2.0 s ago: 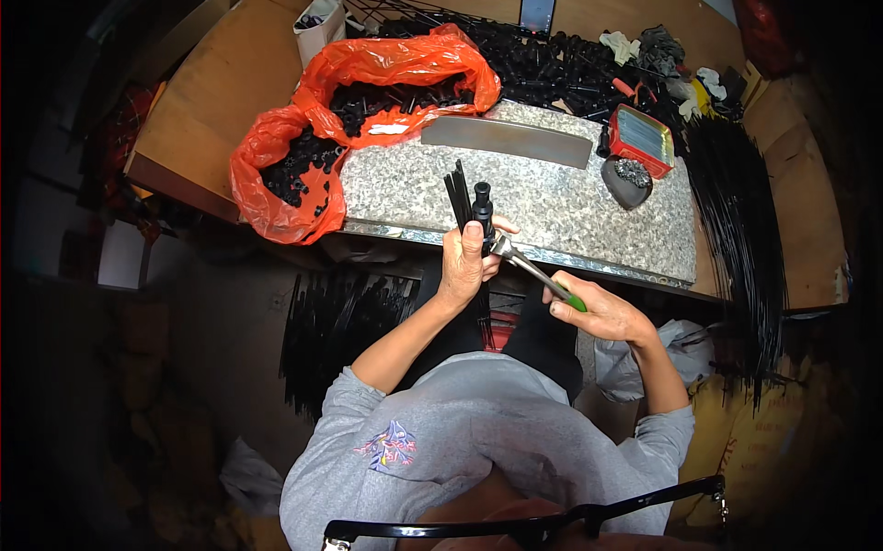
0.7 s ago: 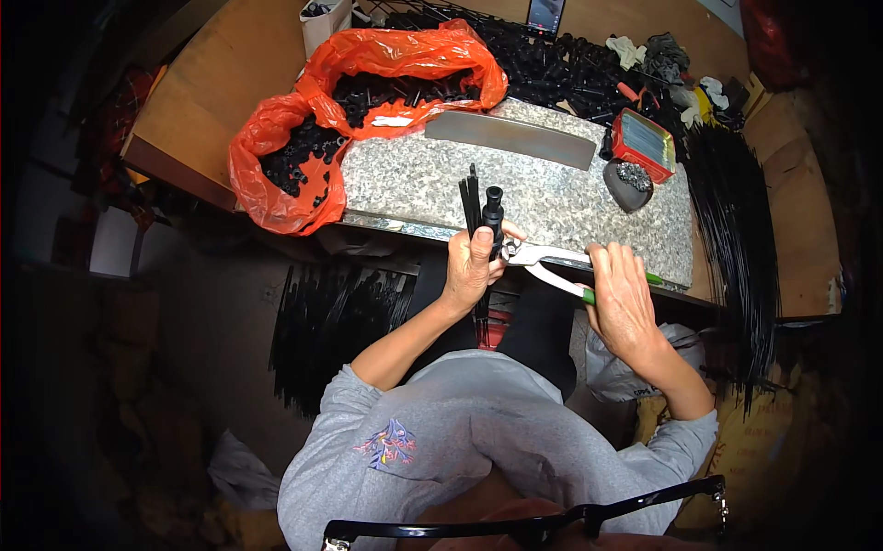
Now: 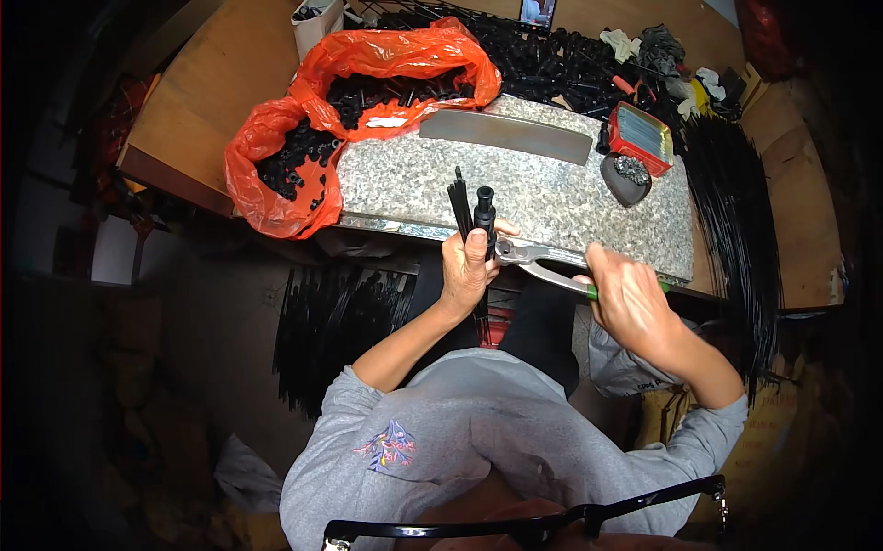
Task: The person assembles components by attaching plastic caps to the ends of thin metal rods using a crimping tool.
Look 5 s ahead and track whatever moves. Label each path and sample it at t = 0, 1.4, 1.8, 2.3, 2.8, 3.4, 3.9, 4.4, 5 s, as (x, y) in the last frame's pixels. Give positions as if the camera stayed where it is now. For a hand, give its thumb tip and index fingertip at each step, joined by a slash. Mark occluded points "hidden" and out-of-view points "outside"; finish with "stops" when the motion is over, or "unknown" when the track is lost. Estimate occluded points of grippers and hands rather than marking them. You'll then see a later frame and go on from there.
green-handled crimping pliers: (568, 269) (609, 229) (636, 234) stops
bundle of thin black metal rods: (477, 273) (387, 280) (486, 300) (545, 303) (538, 269) (545, 260) (541, 258) (541, 269) (537, 276)
left hand: (477, 226)/(514, 236) (362, 243)/(367, 260) (373, 241)/(395, 265) (507, 299)/(516, 316) (500, 312)/(507, 335) (579, 224)/(576, 188) (564, 200)/(564, 184) (565, 220)/(554, 204) (558, 220)/(532, 208)
right hand: (587, 276)/(599, 260) (586, 264)/(602, 241) (559, 360)/(553, 331) (554, 304)/(563, 294) (523, 287)/(534, 280) (553, 272)/(563, 242) (568, 212)/(568, 200) (569, 228)/(562, 220) (565, 213)/(571, 213)

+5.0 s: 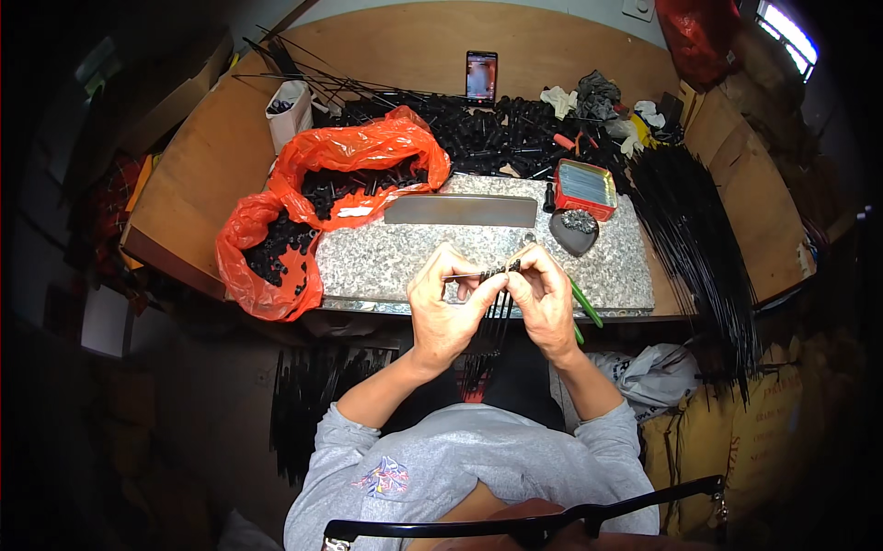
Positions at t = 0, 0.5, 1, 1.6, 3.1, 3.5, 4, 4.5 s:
bundle of thin black metal rods: (490, 333) (491, 339) (490, 340) (472, 343) (485, 328) (479, 320) stops
round black plastic cap: hidden hidden hidden hidden (457, 229) (459, 230) (464, 229) (472, 239)
left hand: (502, 283)/(477, 277) (513, 309)/(497, 287) (511, 311)/(492, 288) (512, 296)/(501, 271) (455, 238)/(458, 216) (466, 237)/(461, 222) (471, 236)/(464, 219) (474, 249)/(470, 231)
right hand: (506, 276)/(513, 275) (502, 314)/(515, 291) (503, 323)/(516, 297) (509, 306)/(528, 271) (484, 297)/(495, 268) (474, 283)/(482, 254) stops

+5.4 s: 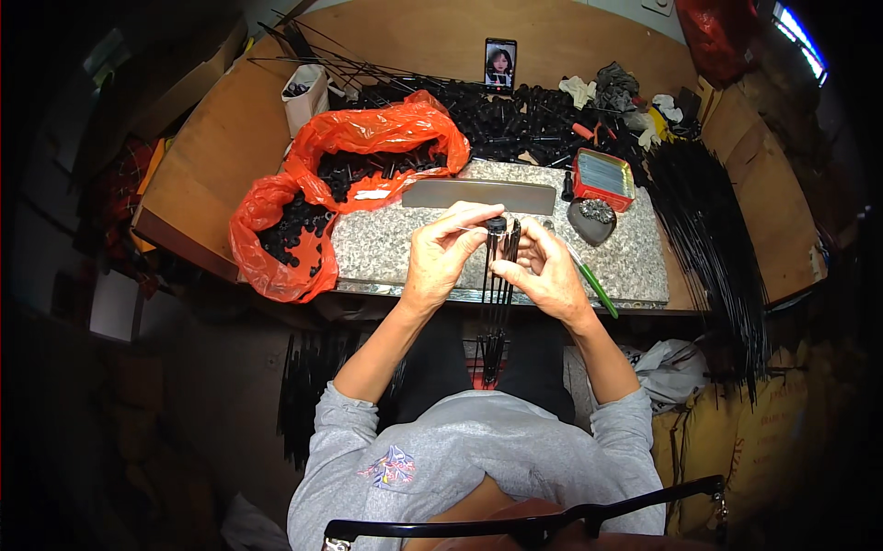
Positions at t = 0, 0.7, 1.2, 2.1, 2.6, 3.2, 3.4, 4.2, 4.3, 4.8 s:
bundle of thin black metal rods: (497, 300) (497, 302) (495, 306) (494, 307) (496, 308) (492, 323) (485, 320) (479, 321) stops
round black plastic cap: (495, 223) (492, 226) (490, 234) (497, 240) (499, 241) (485, 276) (481, 270) (474, 286) stops
left hand: (492, 237)/(498, 211) (492, 242)/(498, 216) (494, 252)/(495, 222) (484, 246)/(507, 230) (513, 264)/(512, 228) (496, 288)/(495, 265) (495, 283)/(492, 258) (480, 298)/(490, 282) (480, 294)/(487, 279) (478, 292)/(483, 285)
right hand: (494, 267)/(498, 237) (496, 268)/(502, 242) (491, 273)/(497, 248) (490, 271)/(479, 246) (498, 280)/(509, 260) (496, 299)/(503, 288) (489, 299)/(493, 286) (483, 295)/(486, 281) (484, 292)/(487, 277) (493, 300)/(499, 294)

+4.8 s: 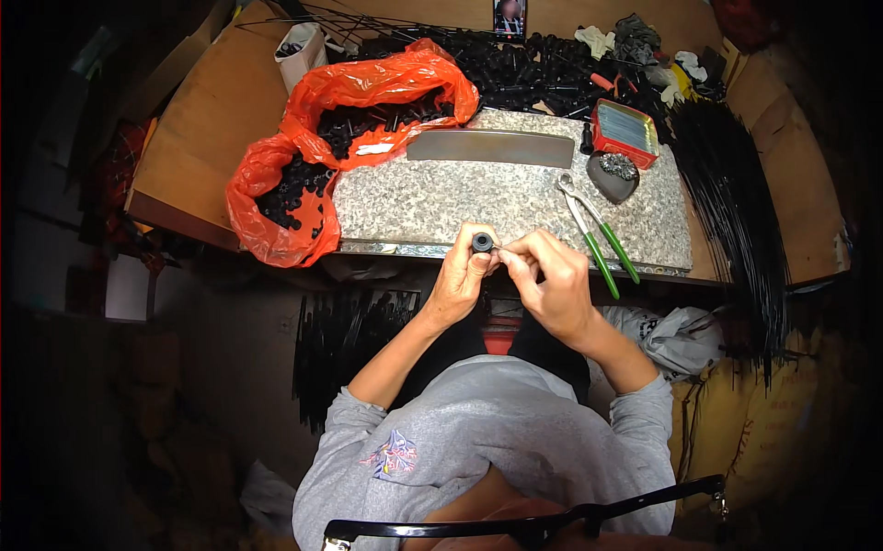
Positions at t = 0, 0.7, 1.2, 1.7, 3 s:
green-handled crimping pliers: (596, 230) (592, 232) (569, 275) (560, 258) (539, 305)
round black plastic cap: (481, 242) (470, 227) (474, 233) (477, 243) (472, 252)
left hand: (489, 253)/(494, 244) (479, 235)/(488, 232) (497, 246)/(493, 225) (497, 253)/(499, 233) (465, 251)/(501, 250)
right hand: (505, 261)/(512, 255) (588, 253)/(611, 242) (569, 302)/(572, 295) (587, 273)/(581, 245) (563, 326)/(561, 335)

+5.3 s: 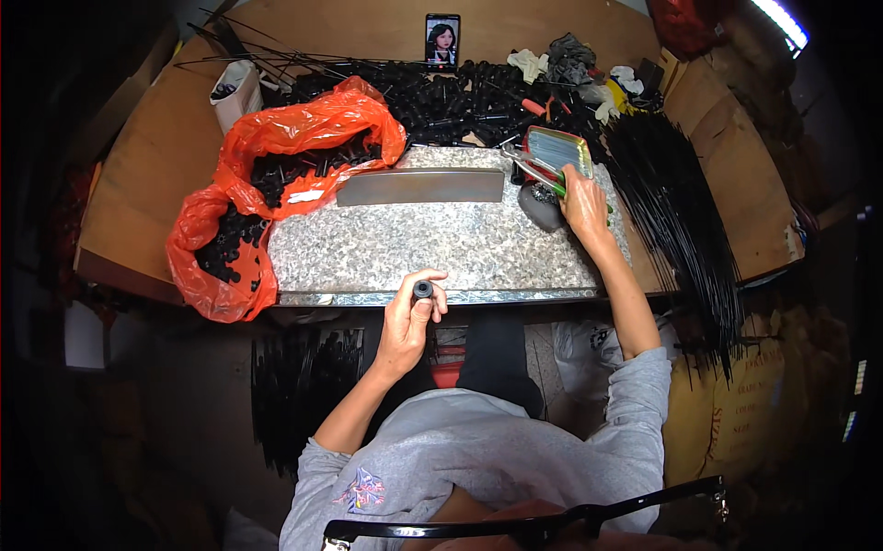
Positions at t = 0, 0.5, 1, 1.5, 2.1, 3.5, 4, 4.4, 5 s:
green-handled crimping pliers: (549, 175) (571, 164) (570, 193) (579, 189) (475, 261) (476, 267) (472, 271) (466, 275) (484, 289)
bundle of thin black metal rods: (430, 331) (422, 330) (422, 329) (423, 326) (412, 330) (411, 335) (413, 334) (396, 333) (398, 336)
round black plastic cap: (422, 289) (413, 282) (414, 278) (417, 281) (407, 284) (406, 289) (408, 290) (385, 287) (388, 290)
left hand: (431, 296)/(442, 276) (412, 287)/(436, 273) (413, 281)/(440, 269) (415, 283)/(443, 269) (392, 280)/(432, 256) (391, 288)/(430, 262) (397, 291)/(429, 263) (372, 287)/(415, 260) (377, 287)/(421, 273)
right hand: (570, 188)/(569, 179) (565, 189)/(571, 184) (541, 204)/(551, 203) (557, 195)/(562, 195) (428, 288)/(444, 274) (426, 292)/(446, 281) (426, 295)/(445, 284) (468, 298)/(475, 290) (505, 294)/(509, 281)

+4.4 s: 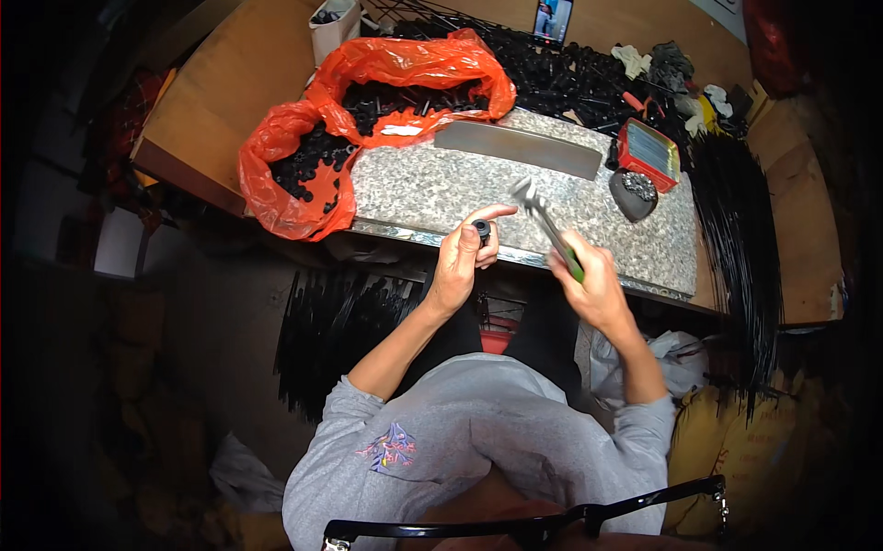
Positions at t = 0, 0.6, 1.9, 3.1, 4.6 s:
green-handled crimping pliers: (556, 238) (570, 257) (585, 300) (597, 224) (602, 233)
bundle of thin black metal rods: (480, 278) (482, 282) (491, 288) (285, 310) hidden
round black plastic cap: (480, 230) (482, 234) (494, 244) (101, 334) hidden
left hand: (472, 224)/(511, 212) (476, 226)/(515, 226) (526, 267)/(519, 235) (100, 345)/(104, 291) (478, 203)/(487, 204)
right hand: (553, 262)/(562, 255) (588, 267)/(597, 253) (570, 317)/(587, 331) (593, 243)/(615, 229) (719, 252)/(731, 240)

